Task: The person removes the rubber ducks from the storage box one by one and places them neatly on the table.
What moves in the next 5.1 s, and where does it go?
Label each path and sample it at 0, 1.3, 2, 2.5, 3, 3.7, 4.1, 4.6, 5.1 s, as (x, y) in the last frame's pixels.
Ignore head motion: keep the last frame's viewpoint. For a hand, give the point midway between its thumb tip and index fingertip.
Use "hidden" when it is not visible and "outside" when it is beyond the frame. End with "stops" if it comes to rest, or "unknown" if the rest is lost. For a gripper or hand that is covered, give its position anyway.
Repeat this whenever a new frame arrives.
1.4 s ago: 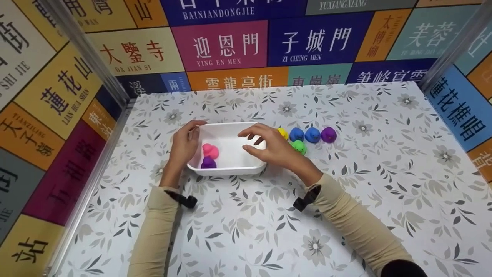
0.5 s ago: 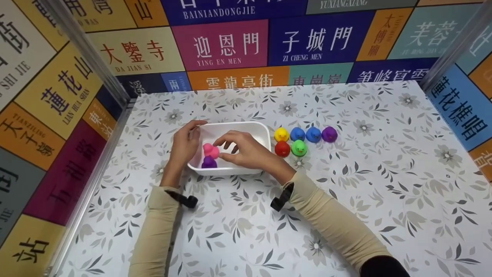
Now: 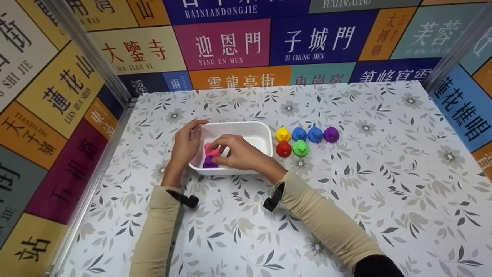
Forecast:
purple rubber duck: (210, 162) (209, 162) (209, 162) (212, 161) (220, 159) (234, 146) (242, 146) (251, 144) (261, 141)
right hand: (216, 152) (212, 158) (212, 158) (214, 156) (223, 152) (240, 141) (246, 141) (257, 143) (269, 139)

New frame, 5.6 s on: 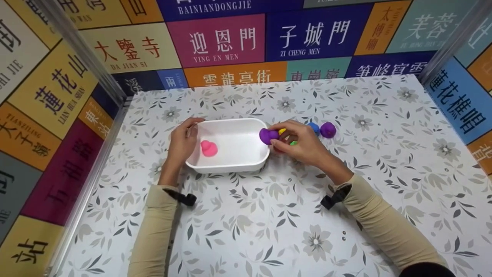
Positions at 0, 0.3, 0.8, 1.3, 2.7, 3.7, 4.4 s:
purple rubber duck: (268, 136) (275, 135) (288, 135) (301, 134) (313, 143) stops
right hand: (275, 133) (281, 132) (293, 133) (307, 132) (317, 141) stops

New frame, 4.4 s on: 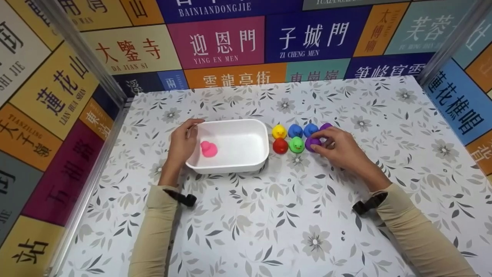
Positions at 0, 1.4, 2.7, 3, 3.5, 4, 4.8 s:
right hand: (316, 140) (289, 133) (240, 133) (230, 136) (216, 141) (212, 145) (210, 146)

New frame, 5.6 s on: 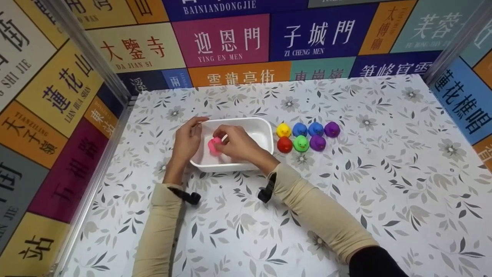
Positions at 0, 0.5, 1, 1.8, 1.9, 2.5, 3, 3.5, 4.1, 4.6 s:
pink rubber duck: (215, 145) (220, 142) (225, 141) (235, 136) (235, 136) (245, 135) (256, 136) (265, 137) (273, 135) (280, 135)
right hand: (220, 138) (223, 138) (227, 137) (238, 131) (239, 132) (250, 133) (262, 134) (270, 135) (278, 133) (285, 131)

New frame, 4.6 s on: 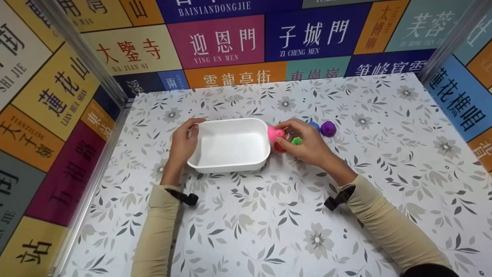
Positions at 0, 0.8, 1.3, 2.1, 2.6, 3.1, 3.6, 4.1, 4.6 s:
pink rubber duck: (276, 135) (291, 131) (302, 129) (316, 129) (322, 131) (328, 135) (331, 138) stops
right hand: (281, 131) (297, 129) (306, 127) (322, 126) (326, 128) (330, 131) (335, 136) (334, 138) (337, 140)

